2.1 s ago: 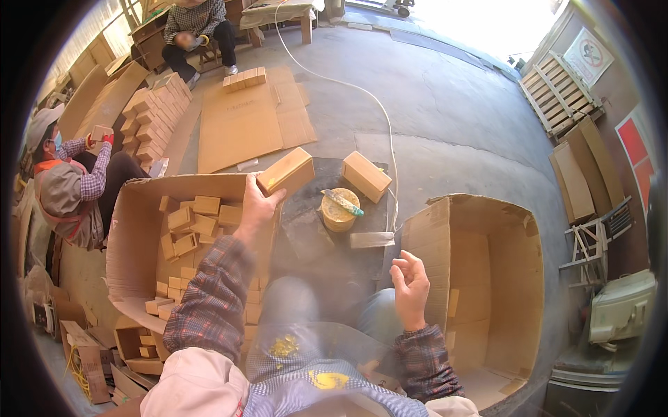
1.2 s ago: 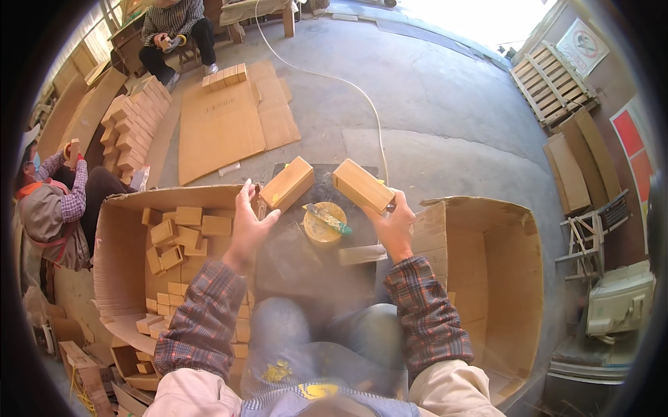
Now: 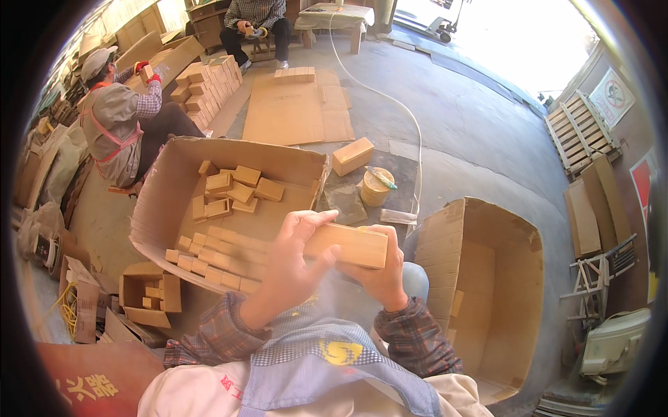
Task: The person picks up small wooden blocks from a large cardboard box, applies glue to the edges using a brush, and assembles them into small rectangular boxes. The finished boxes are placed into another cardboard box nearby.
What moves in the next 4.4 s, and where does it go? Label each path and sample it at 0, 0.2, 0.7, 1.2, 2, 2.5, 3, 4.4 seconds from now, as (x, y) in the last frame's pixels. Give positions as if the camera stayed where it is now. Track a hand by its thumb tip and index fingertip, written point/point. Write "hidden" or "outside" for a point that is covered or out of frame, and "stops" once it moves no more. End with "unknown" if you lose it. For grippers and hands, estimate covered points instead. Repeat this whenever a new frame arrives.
slotted wooden box: (348, 246) (346, 254) (351, 263) (347, 271) (346, 280) (343, 269) (318, 257) (315, 253)
green-handled putty knife: (382, 177) (382, 177) (382, 177) (382, 177) (382, 177) (382, 177) (382, 177) (352, 267)
left hand: (338, 252)/(333, 216) (352, 274)/(360, 246) (356, 296)/(368, 261) (354, 304)/(363, 276) (344, 262)/(338, 257) (336, 288)/(330, 253) (313, 280)/(307, 251) (299, 252)/(294, 238)
right hand: (333, 263)/(365, 232) (332, 267)/(364, 239) (336, 274)/(370, 249) (335, 281)/(368, 257) (331, 299)/(359, 269) (335, 295)/(360, 265) (389, 182)/(395, 177) (324, 282)/(344, 256)

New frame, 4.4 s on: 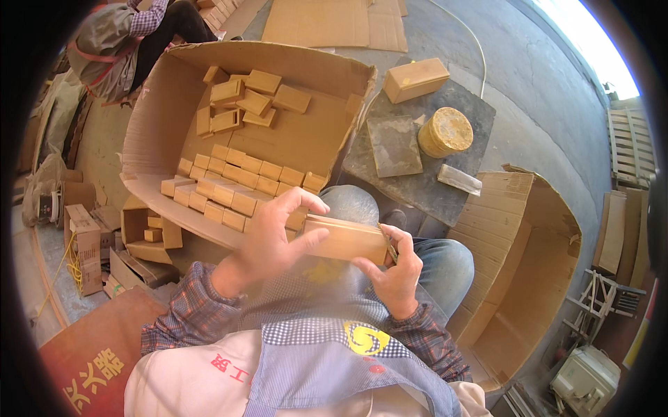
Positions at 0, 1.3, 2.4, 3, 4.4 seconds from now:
green-handled putty knife: (391, 250) (404, 250) (406, 250) (414, 252) (413, 252)
left hand: (321, 227)/(316, 201) (343, 263)/(354, 223) stops
right hand: (350, 259)/(383, 227) (399, 262)/(391, 243) (399, 261)/(392, 243) (411, 258)/(410, 248) (412, 260)/(413, 249)

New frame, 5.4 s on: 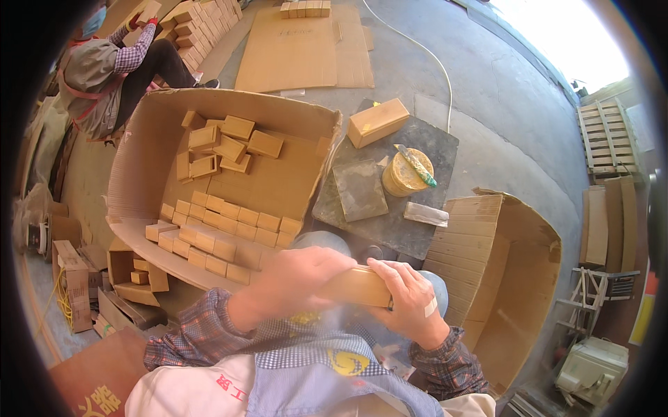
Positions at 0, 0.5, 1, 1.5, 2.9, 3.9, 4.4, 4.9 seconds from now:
slotted wooden box: (353, 285) (488, 178) (442, 154) stops
left hand: (338, 300)/(353, 262) (285, 233)/(278, 222) (261, 200)/(259, 201) (302, 198)/(300, 198) (310, 200)/(308, 199) (314, 196)/(308, 195) (304, 167)/(304, 171) (389, 229)/(383, 223)
right hand: (359, 311)/(374, 262) (485, 197)/(503, 189) (449, 173)/(466, 165) (495, 201)/(506, 195) (493, 214)/(495, 209) (488, 210)/(488, 205) (492, 207)/(495, 198) (489, 276)/(492, 267)

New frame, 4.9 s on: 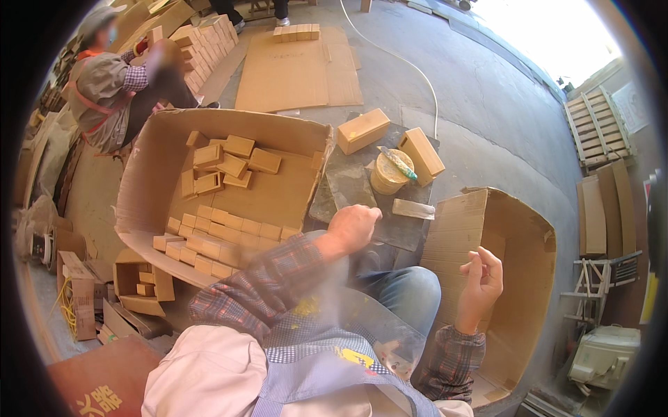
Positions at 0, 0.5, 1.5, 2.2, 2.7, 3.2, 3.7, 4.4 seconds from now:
small wooden box: (316, 161) (316, 161) (314, 164) (288, 189) (330, 252) (339, 269) (330, 287) (336, 281)
left hand: (380, 224)/(374, 220) (288, 197)/(282, 193) (314, 170)/(306, 162) (250, 174)/(261, 157) (287, 229)/(302, 204) (316, 282)/(330, 249) (319, 308)/(317, 275) (315, 308)/(307, 263)
right hand: (476, 257)/(478, 248) (455, 262)/(460, 252) (435, 264)/(437, 256) (413, 267)/(417, 254) (344, 287)/(353, 251) (369, 273)/(356, 259) (344, 311)/(363, 259) (356, 301)/(358, 262)

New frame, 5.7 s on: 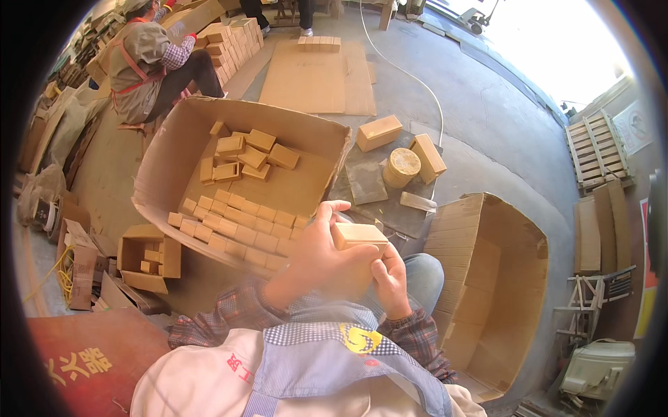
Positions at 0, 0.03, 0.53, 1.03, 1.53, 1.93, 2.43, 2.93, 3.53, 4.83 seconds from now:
small wooden box: (358, 248) (359, 251) (372, 263) (350, 272) (346, 276) (341, 273) (331, 275) (329, 268) (334, 259) (316, 266)
green-handled putty knife: hidden hidden hidden hidden hidden (389, 241) (410, 175) (407, 159) stops
left hand: (370, 253)/(345, 207) (374, 254)/(348, 210) (383, 279)/(364, 229) (349, 252)/(351, 228) (345, 247)/(350, 231) (344, 246)/(351, 233) (336, 251)/(342, 238) (332, 245)/(337, 233) (338, 253)/(332, 226) (317, 238)/(324, 229)
right hand: (371, 253)/(362, 238) (376, 251)/(363, 239) (400, 250)/(365, 236) (373, 260)/(347, 255) (357, 264)/(343, 259) (387, 244)/(382, 231) (410, 175)/(412, 173) (387, 194)/(390, 192) (349, 257)/(353, 254) (402, 210)/(406, 203)

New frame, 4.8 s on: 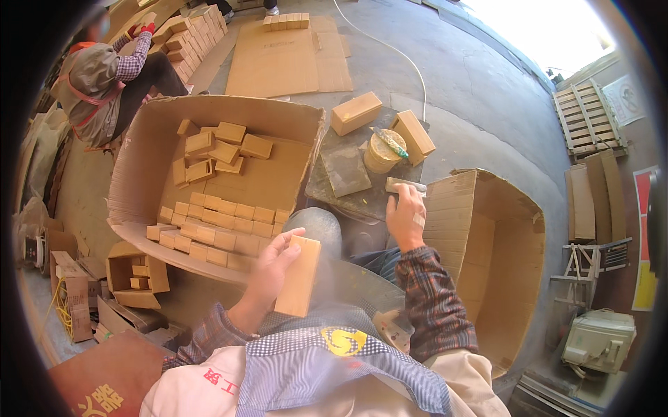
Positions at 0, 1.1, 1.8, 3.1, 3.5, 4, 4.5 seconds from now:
small wooden box: (299, 276) (309, 301) (307, 305) stops
folded gray sandpaper: (406, 188) (331, 295) (308, 312) (318, 285) (321, 298) (327, 300) (322, 289)
left hand: (295, 246)/(303, 232) (302, 262)/(306, 273) (308, 269)/(315, 285) (309, 272)/(316, 281) (310, 275)/(316, 285) stops
right hand: (389, 197)/(393, 190) (334, 292)/(338, 274) (315, 312)/(310, 290) (312, 291)/(332, 294) (310, 289)/(329, 295) (311, 295)/(325, 299) (309, 296)/(331, 301)

